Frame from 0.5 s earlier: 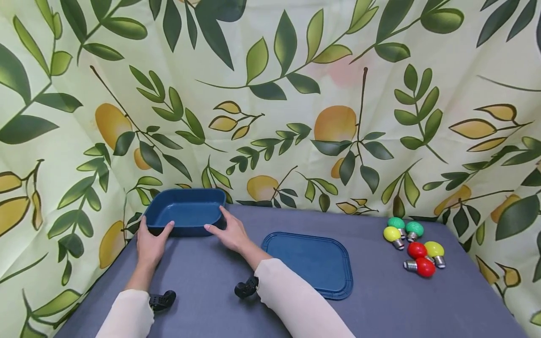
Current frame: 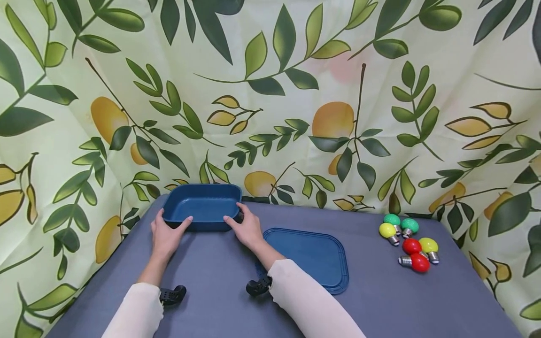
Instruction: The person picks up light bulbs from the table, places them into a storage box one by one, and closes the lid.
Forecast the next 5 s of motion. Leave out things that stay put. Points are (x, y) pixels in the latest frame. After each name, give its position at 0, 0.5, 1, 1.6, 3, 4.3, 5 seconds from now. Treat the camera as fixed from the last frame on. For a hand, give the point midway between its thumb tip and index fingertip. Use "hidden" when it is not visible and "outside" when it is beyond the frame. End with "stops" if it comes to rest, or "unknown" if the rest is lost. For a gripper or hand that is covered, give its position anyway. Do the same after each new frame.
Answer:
blue storage box: (203, 207) (226, 205) (246, 205) (271, 206) (300, 210) stops
left hand: (174, 215) (199, 210) (221, 209) (246, 210) (270, 218) (273, 209) (273, 210)
right hand: (232, 210) (257, 209) (278, 209) (305, 212) (336, 228) (341, 226) (378, 244)

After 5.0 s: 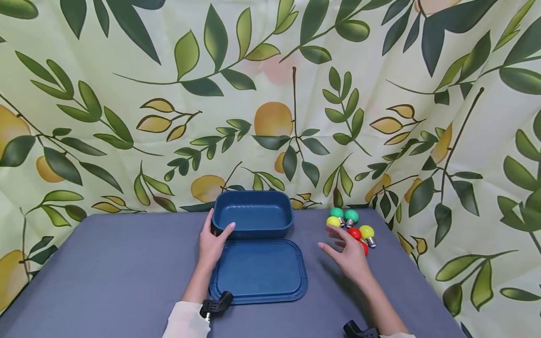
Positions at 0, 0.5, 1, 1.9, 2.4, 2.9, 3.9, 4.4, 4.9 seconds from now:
red light bulb: (363, 249) (363, 249) (363, 249) (354, 251) (350, 254) (350, 256) (309, 212) (287, 205) (285, 206)
right hand: (325, 237) (351, 234) (355, 241) (350, 250) (346, 253) (347, 253) (309, 205) (288, 198) (288, 200)

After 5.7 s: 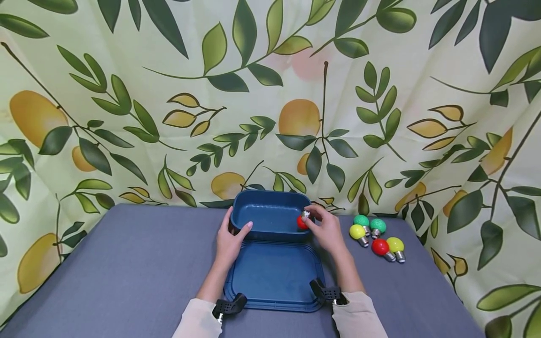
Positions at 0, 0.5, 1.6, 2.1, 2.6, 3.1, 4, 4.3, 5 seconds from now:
right hand: (307, 215) (307, 218) (305, 223) (306, 220) (321, 209) (350, 217) (361, 227) (359, 230) (351, 236)

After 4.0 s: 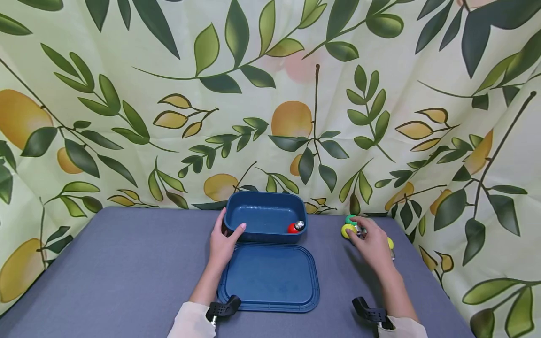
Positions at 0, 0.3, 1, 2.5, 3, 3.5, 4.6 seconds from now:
yellow light bulb: (348, 231) (349, 231) (341, 233) (330, 236) (321, 229) (309, 223) (287, 221)
right hand: (353, 227) (350, 229) (343, 235) (329, 237) (322, 231) (309, 225) (287, 223)

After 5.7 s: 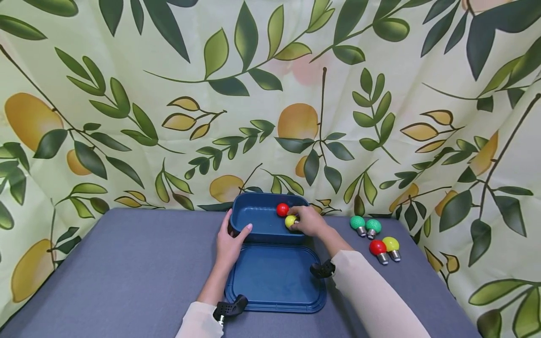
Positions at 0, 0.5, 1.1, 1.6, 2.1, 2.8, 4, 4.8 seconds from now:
red light bulb: (378, 249) (378, 249) (378, 249) (378, 249) (378, 249) (377, 248) (366, 248) (360, 245)
right hand: (292, 223) (292, 223) (305, 215) (345, 218) (368, 224) (378, 235) (363, 245) (357, 244)

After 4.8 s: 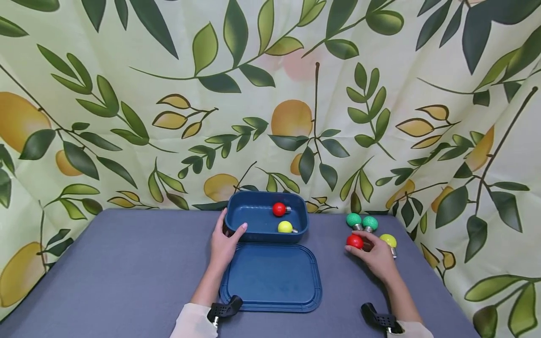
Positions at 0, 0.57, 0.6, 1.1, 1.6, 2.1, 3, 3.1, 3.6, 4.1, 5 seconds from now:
red light bulb: (356, 243) (340, 231) (338, 230) (320, 219) (302, 211) (283, 209) (262, 212) (263, 213) (264, 216) stops
right hand: (353, 242) (337, 232) (335, 231) (317, 220) (298, 213) (279, 211) (258, 216) (258, 216) (260, 219) (264, 215) (342, 209)

